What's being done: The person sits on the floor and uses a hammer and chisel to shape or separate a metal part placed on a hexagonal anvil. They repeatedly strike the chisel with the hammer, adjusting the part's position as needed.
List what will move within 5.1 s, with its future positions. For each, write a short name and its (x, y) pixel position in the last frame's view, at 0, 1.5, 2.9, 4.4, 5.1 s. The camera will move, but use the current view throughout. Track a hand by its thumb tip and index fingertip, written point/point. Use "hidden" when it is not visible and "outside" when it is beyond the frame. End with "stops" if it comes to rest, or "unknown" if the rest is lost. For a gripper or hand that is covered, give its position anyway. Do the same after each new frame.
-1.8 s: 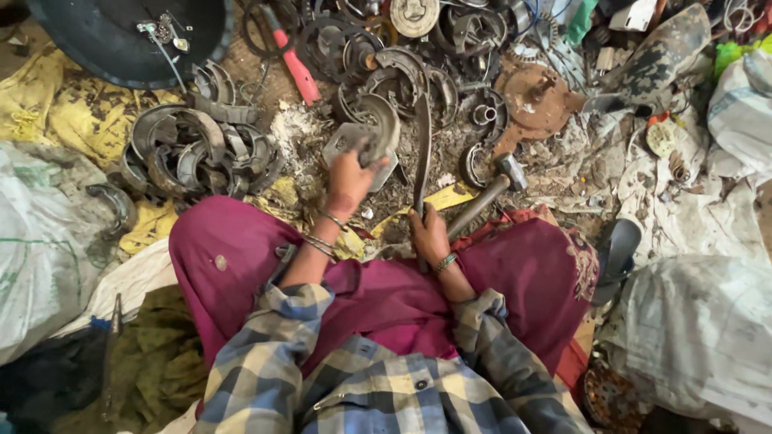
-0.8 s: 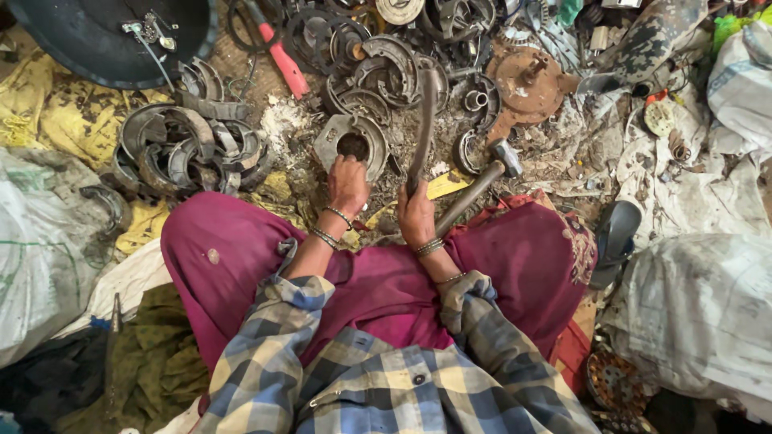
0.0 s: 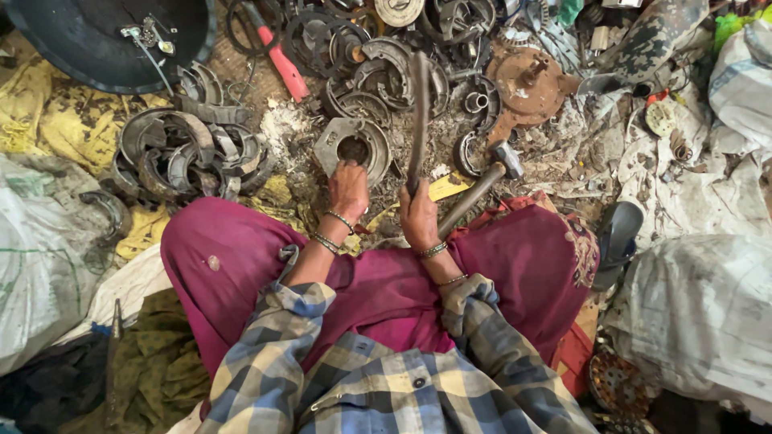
long curved metal blade: (420, 130) (382, 140) (461, 182) (466, 116) (362, 140)
brake shoe with pale outer face: (378, 145) (349, 141) (348, 137) (346, 137) (339, 141)
left hand: (359, 181)/(362, 181) (335, 167)/(331, 152) (332, 152)/(328, 146) (332, 155)/(326, 158) (328, 153)/(326, 157)
right hand: (404, 192)/(413, 190) (390, 199)/(402, 193) (403, 200)/(406, 204) (411, 186)/(426, 176) (385, 201)/(396, 194)

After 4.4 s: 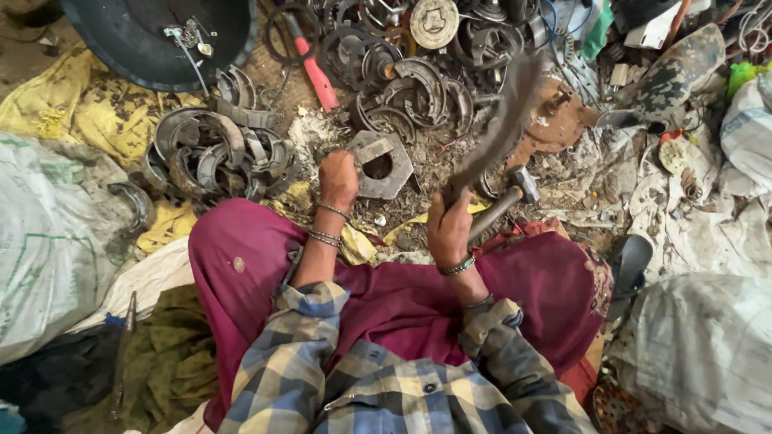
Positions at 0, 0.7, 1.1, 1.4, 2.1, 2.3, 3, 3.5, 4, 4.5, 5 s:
long curved metal blade: (497, 139) (389, 154) (475, 177) (425, 131) (499, 154) (394, 151) (431, 131) (419, 133) (429, 150) (405, 157) (398, 164)
brake shoe with pale outer face: (373, 149) (366, 153) (377, 150) (376, 145) (379, 150) (371, 149) (377, 147) (376, 146) (373, 149) (360, 137) (362, 143)
left hand: (358, 166)/(351, 168) (354, 163)/(351, 167) (353, 163)/(352, 168) (356, 162)/(353, 165) (355, 163)/(353, 166) (353, 163)/(352, 167) (355, 160)/(353, 165) (353, 160)/(353, 165) (351, 161)/(351, 166) (360, 153)/(346, 135) (363, 147)/(350, 133)
right hand: (437, 202)/(451, 194) (406, 214)/(418, 209) (419, 205)/(423, 208) (419, 205)/(430, 203) (433, 200)/(442, 201) (407, 212)/(417, 208) (422, 205)/(435, 199) (414, 201)/(428, 198) (420, 212)/(433, 204) (409, 217)/(421, 210) (406, 221)/(415, 212)

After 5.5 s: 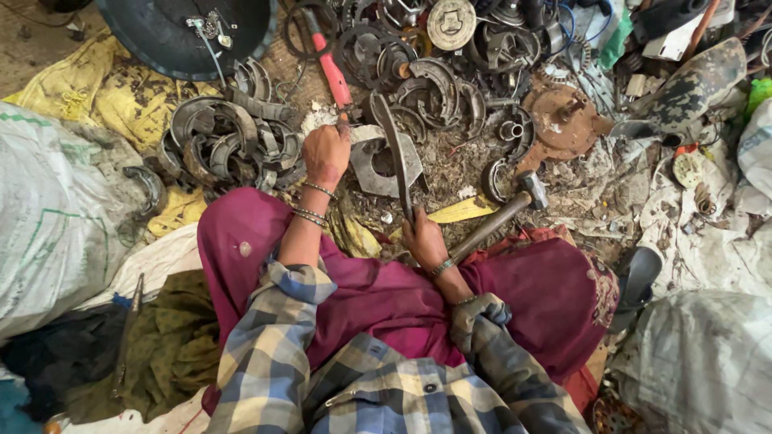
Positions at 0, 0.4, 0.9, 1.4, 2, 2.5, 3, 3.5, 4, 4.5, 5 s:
long curved metal blade: (397, 157) (408, 158) (438, 150) (440, 149) (386, 144) (386, 137) (387, 137) (384, 140) (459, 152) (480, 174) (462, 164)
brake shoe with pale outer face: (363, 134) (372, 148) (371, 148) (372, 148) (365, 146) (364, 144) (364, 142) (361, 144) (373, 120) (246, 89) (244, 122)
left hand: (346, 118)/(337, 142) (357, 127)/(346, 153) (358, 128)/(347, 153) (359, 126)/(348, 152) (359, 127)/(347, 151) (358, 126)/(346, 152) (357, 124)/(347, 148) (353, 123)/(344, 148) (360, 108)/(346, 132) (274, 91)/(231, 80) (371, 133)/(355, 110)
right hand: (403, 221)/(413, 215) (406, 211)/(419, 206) (419, 208)/(426, 202) (406, 202)/(420, 196) (393, 207)/(404, 199) (394, 202)/(405, 196) (396, 200)/(409, 193) (394, 204)/(404, 200) (429, 197)/(437, 201) (442, 207)/(470, 203) (419, 200)/(442, 182)

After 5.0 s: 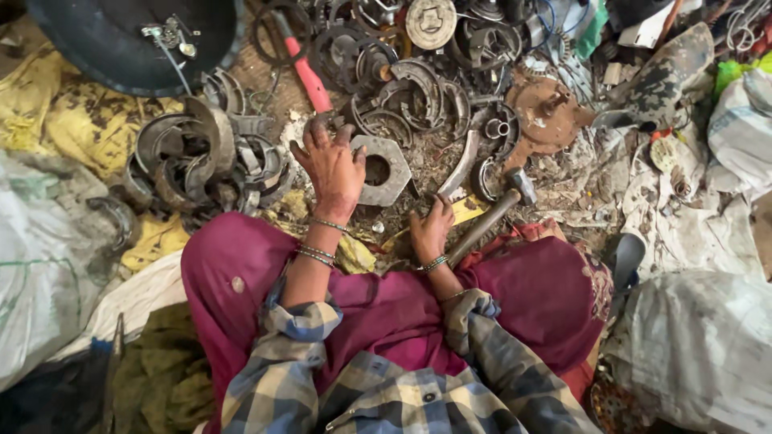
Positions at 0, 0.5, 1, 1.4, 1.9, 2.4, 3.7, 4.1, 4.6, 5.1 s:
long curved metal blade: (456, 177) (460, 202) stops
dark grey brake shoe: (426, 76) (439, 88) (454, 91) (472, 146) (453, 189) (420, 176) (417, 166) (423, 161) (423, 163) (415, 161)
hammer with wooden handle: (502, 206) (502, 206) (502, 206) (502, 206) (502, 206) (513, 222) (524, 219) (528, 214) (541, 181) (454, 183)
left hand: (365, 151)/(348, 129) (374, 153)/(359, 131) (373, 152)/(358, 131) (386, 167)/(372, 157) (437, 223)/(426, 207) (401, 205)/(393, 184) (394, 207)/(385, 194) (396, 208)/(386, 191) (395, 206)/(386, 193) (384, 198)/(383, 196)
right hand: (412, 213)/(435, 193) (435, 128)/(467, 114) (470, 132)/(469, 139) (472, 171)/(460, 171) (459, 233)/(461, 214) (505, 213)/(520, 207) (522, 203)/(511, 204) (523, 205)/(519, 205) (484, 211)/(509, 196) (426, 222)/(451, 198)

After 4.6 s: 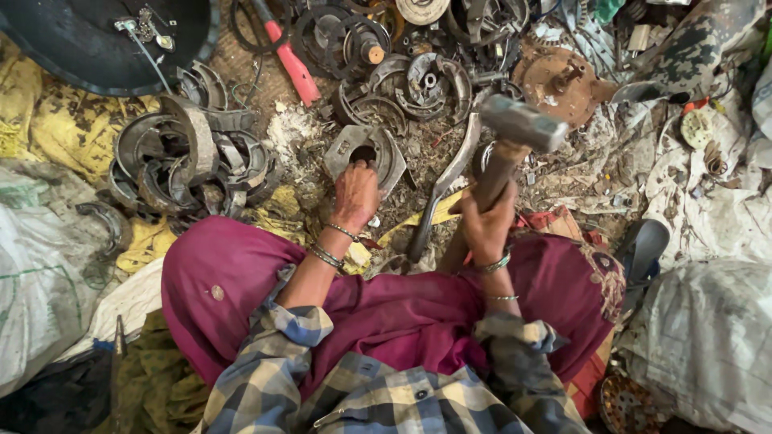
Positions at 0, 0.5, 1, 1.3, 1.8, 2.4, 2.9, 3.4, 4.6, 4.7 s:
dark grey brake shoe: (385, 147) (381, 144) (381, 147) (378, 144) (371, 153) (377, 146) (378, 147) (379, 143) (365, 143) (367, 139)
hammer with wooden handle: (504, 159) (417, 166) (407, 169) (458, 162) (418, 175) (400, 167) (496, 178) (456, 164) (411, 174) (420, 168)
left hand: (381, 189)/(372, 176) (370, 182)/(369, 179) (366, 179)/(368, 180) (365, 176)/(366, 179) (365, 177)/(367, 181) (370, 179)/(374, 180) (370, 183)/(371, 182) (380, 188)/(370, 180) (374, 179)/(367, 183) (375, 180)/(366, 178)
right hand: (467, 190)/(494, 173) (410, 204)/(435, 178) (411, 201)/(429, 182) (435, 197)/(466, 172) (414, 204)/(435, 182) (411, 194)/(434, 176) (459, 196)/(494, 188) (441, 201)/(467, 184) (414, 205)/(433, 186) (419, 206)/(438, 183)

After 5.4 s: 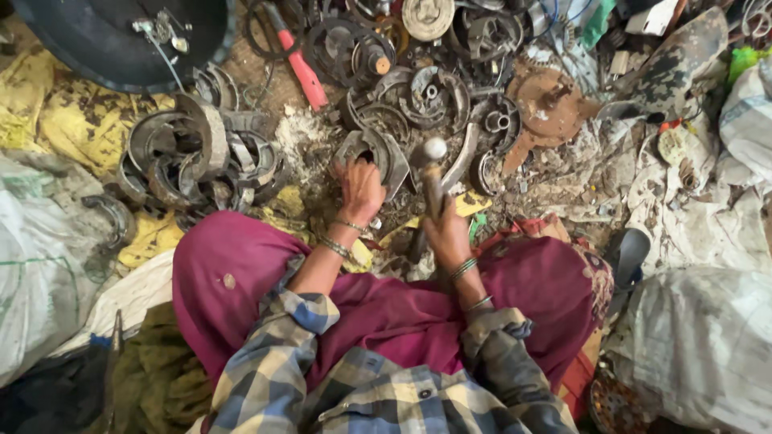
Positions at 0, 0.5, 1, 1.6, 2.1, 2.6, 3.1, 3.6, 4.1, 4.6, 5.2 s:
hammer with wooden handle: (432, 176) (456, 180) (530, 165) (452, 165) (420, 178) (525, 183) (462, 163) (430, 184) (510, 180) (425, 183) (422, 177)
left hand: (387, 186)/(374, 179) (389, 186)/(374, 179) (392, 188)/(375, 183) (388, 183)/(375, 173) (376, 179)/(375, 177) (385, 184)/(378, 177) (386, 183)/(380, 176) (381, 186)/(378, 181) (391, 187)/(380, 176) (382, 185)/(376, 164) (380, 187)/(371, 177)
right hand: (422, 213)/(441, 192) (430, 201)/(457, 183) (479, 188)/(517, 175) (437, 204)/(456, 185) (417, 210)/(434, 195) (474, 194)/(502, 190) (444, 204)/(470, 184) (420, 219)/(440, 199) (465, 200)/(498, 185) (418, 219)/(437, 207) (415, 212)/(432, 199)

